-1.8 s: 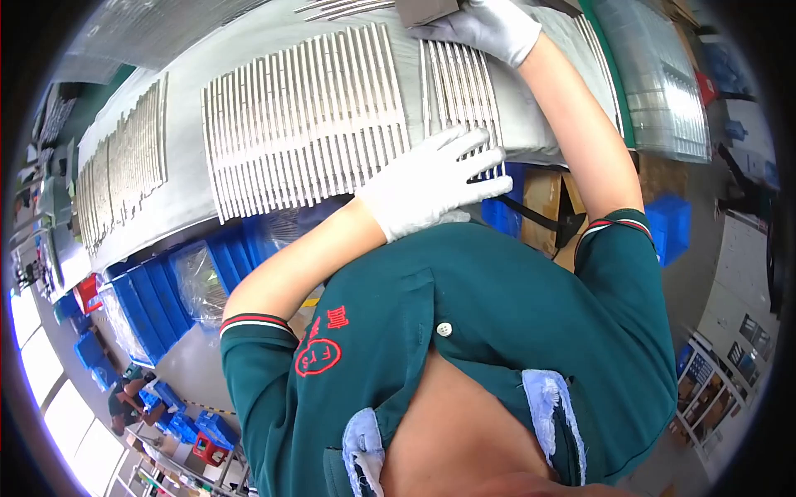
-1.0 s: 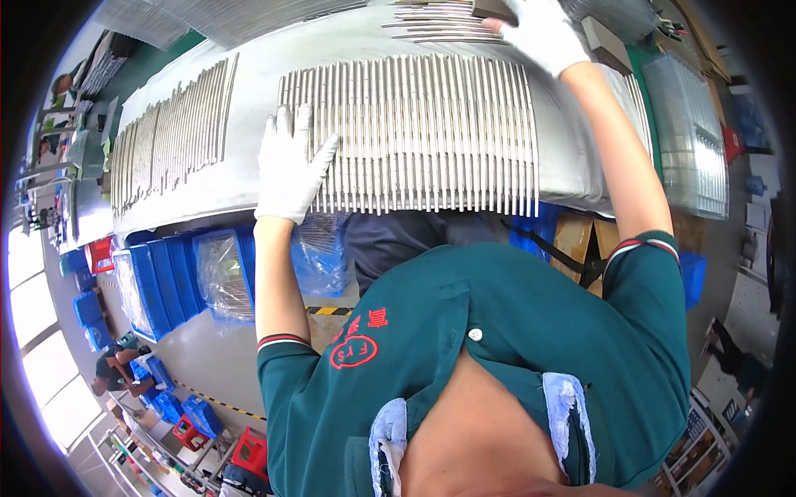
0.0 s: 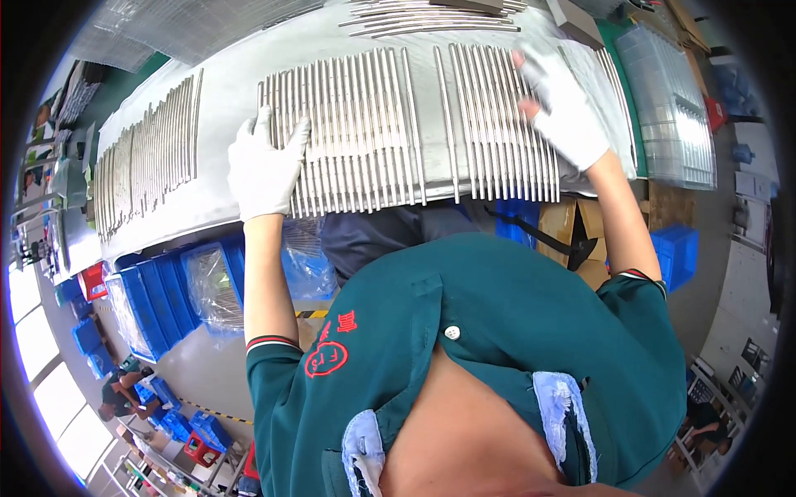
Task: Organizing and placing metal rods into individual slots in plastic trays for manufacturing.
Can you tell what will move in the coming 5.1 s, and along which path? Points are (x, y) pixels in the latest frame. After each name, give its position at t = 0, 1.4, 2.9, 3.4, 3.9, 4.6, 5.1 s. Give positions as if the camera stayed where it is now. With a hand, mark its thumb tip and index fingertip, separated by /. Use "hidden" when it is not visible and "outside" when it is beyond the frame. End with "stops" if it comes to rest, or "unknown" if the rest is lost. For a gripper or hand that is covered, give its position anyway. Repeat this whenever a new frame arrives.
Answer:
bunch of metal rods: (338, 132) (357, 130) (366, 130) (391, 127) (395, 119) (429, 96) (433, 101)
row of metal rods: (507, 122) (503, 122) (511, 121) (528, 126) (524, 112) (522, 108) (524, 103)
left hand: (307, 124)/(264, 109) (193, 163)/(212, 130) (237, 127)/(269, 96) (298, 101)/(310, 79) (379, 48)/(375, 38) (389, 60)/(384, 48) (385, 71)/(375, 58)
right hand: (517, 107)/(511, 60) (574, 90)/(588, 54) (456, 129)/(428, 87) (406, 79)/(395, 43) (384, 56)/(396, 32) (402, 52)/(399, 32) (408, 52)/(406, 31)

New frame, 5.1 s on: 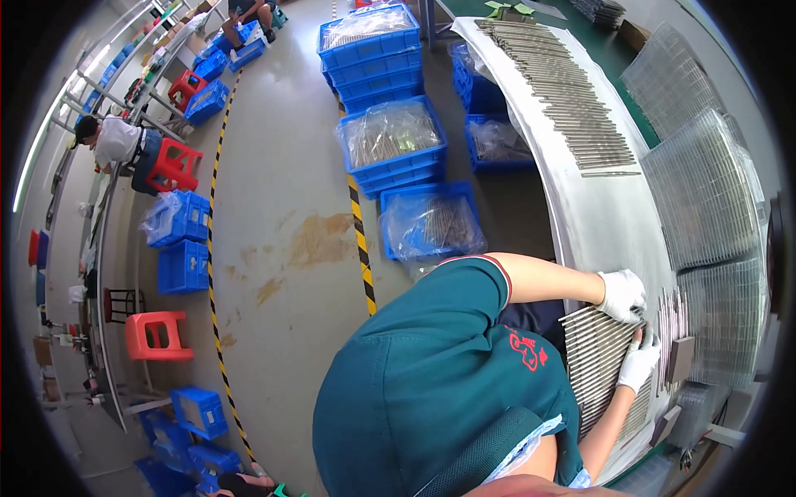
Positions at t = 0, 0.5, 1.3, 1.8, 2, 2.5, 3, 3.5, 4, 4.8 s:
bunch of metal rods: (602, 348) (600, 351) (603, 331) stops
left hand: (635, 322)/(639, 310) (640, 315)/(643, 307) (590, 314)/(614, 319) stops
right hand: (640, 329)/(650, 323) (633, 344)/(649, 332) (572, 384)/(614, 366) stops

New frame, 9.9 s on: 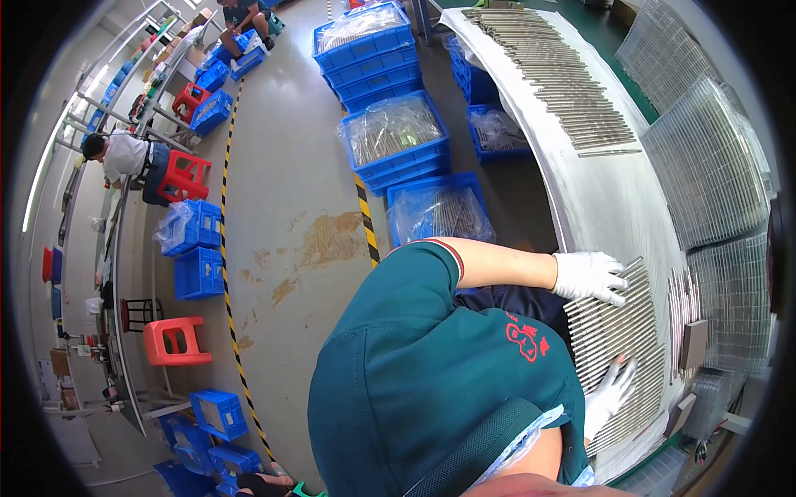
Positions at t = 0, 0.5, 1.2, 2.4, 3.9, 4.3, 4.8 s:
bunch of metal rods: (613, 322) (613, 322) (613, 322) (635, 336) (636, 269) (615, 229) (599, 228)
left hand: (604, 298)/(622, 304) (604, 298)/(623, 303) (604, 298)/(623, 304) (626, 355)/(648, 368) (647, 297)/(660, 278) (634, 217)/(632, 208) (615, 202)/(621, 202)
right hand: (582, 373)/(624, 354) (581, 373)/(625, 353) (580, 372)/(626, 352) (624, 364)/(654, 331) (612, 314)/(623, 292) unknown

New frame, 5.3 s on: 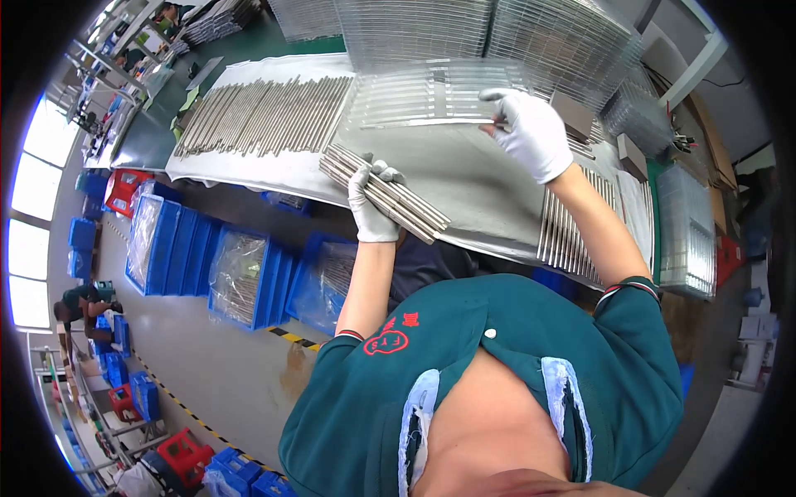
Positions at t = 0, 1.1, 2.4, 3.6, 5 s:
bunch of metal rods: (384, 194) (382, 213) (396, 196) (467, 164) (452, 153)
clear slotted plastic tray: (435, 94) (415, 120) stops
left hand: (364, 168)/(367, 156) (365, 187)/(367, 178) (380, 161)/(385, 161) (500, 175)/(487, 140) (482, 146)/(468, 127)
right hand: (488, 124)/(502, 114) (487, 106)/(497, 101) (435, 162)/(434, 147) (459, 223)/(435, 185) (537, 126)/(539, 102)

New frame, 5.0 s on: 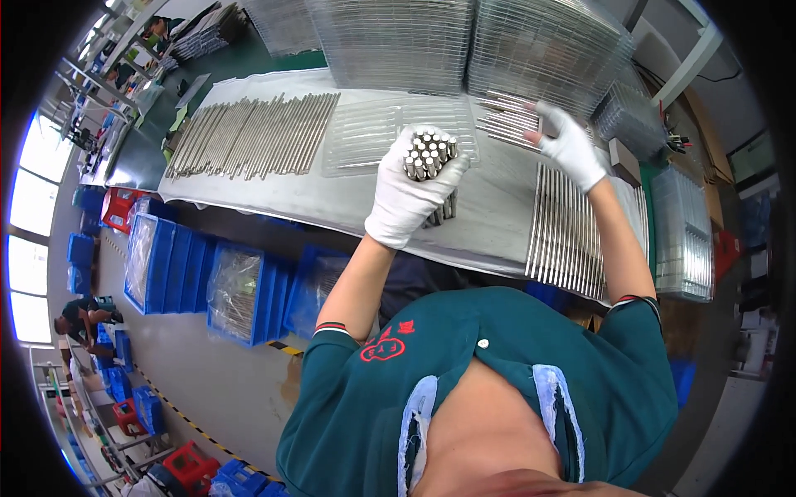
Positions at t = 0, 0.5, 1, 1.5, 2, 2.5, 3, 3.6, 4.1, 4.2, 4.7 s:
brown sanding block: (551, 127) (554, 127) (521, 119) (506, 166) (543, 103) (552, 124) (537, 115) (540, 146) (535, 119) (547, 114) (564, 143)
bunch of metal rods: (432, 174) (447, 177) (453, 168) (442, 172) (444, 183) (441, 209) (450, 214) (452, 211) (445, 208) (449, 210) (458, 209)
left hand: (462, 164)/(447, 146) (483, 175)/(470, 161) (485, 174)/(477, 147) (482, 178)/(473, 162) (483, 190)/(473, 174) (483, 209)/(473, 193) (487, 206)/(473, 190) (487, 202)/(473, 185) (488, 202)/(473, 188) (491, 200)/(475, 188) (489, 197)/(473, 181)
right hand: (522, 137)/(524, 110) (547, 135)/(547, 102) (530, 147)/(508, 99) (521, 189)/(494, 137) (536, 115)/(536, 90) (527, 127)/(528, 89) (541, 174)/(530, 109) (543, 222)/(513, 156) (530, 153)/(520, 112) (536, 130)/(535, 99) (490, 175)/(451, 241)

